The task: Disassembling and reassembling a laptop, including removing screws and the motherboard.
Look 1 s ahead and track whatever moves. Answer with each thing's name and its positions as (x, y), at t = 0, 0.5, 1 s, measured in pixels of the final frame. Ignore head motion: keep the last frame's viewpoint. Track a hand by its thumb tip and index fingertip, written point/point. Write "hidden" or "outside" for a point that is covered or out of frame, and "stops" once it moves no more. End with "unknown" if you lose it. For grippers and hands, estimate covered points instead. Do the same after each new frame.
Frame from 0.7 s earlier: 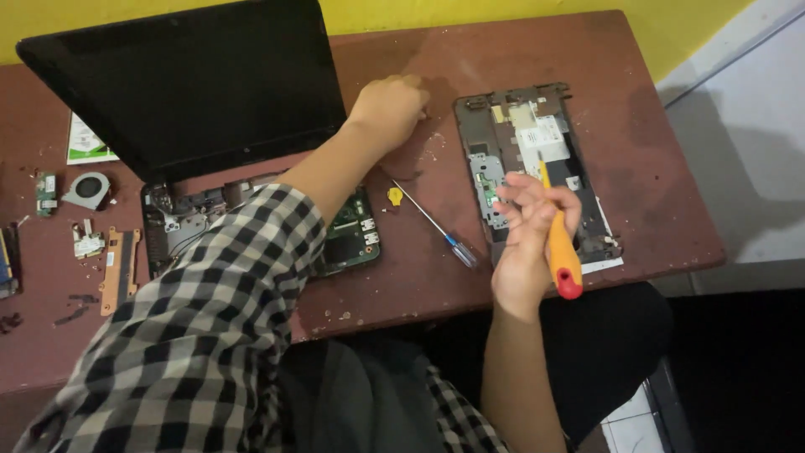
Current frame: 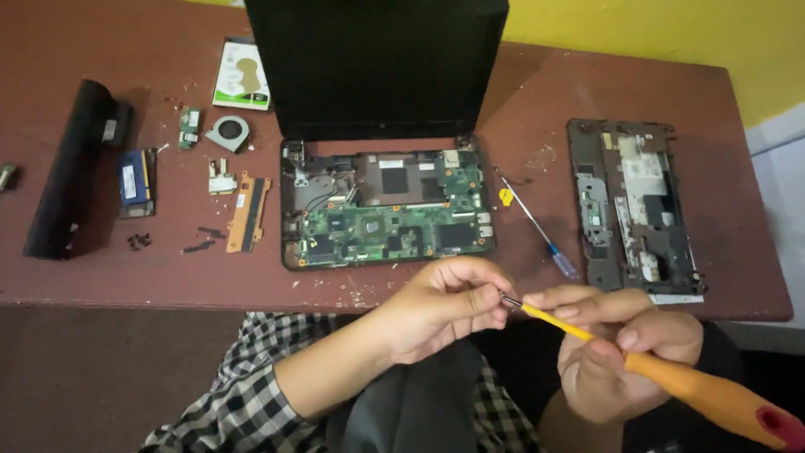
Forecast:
yellow-orange screwdriver with red cap: (652, 367) (536, 382) (492, 352)
tiny dark screw: hidden (444, 290) (406, 274)
left hand: (495, 296)/(507, 290) (441, 292)/(453, 292) (408, 290)/(421, 262)
right hand: (597, 338)/(628, 338) (495, 357)/(530, 355) (454, 328)/(491, 326)

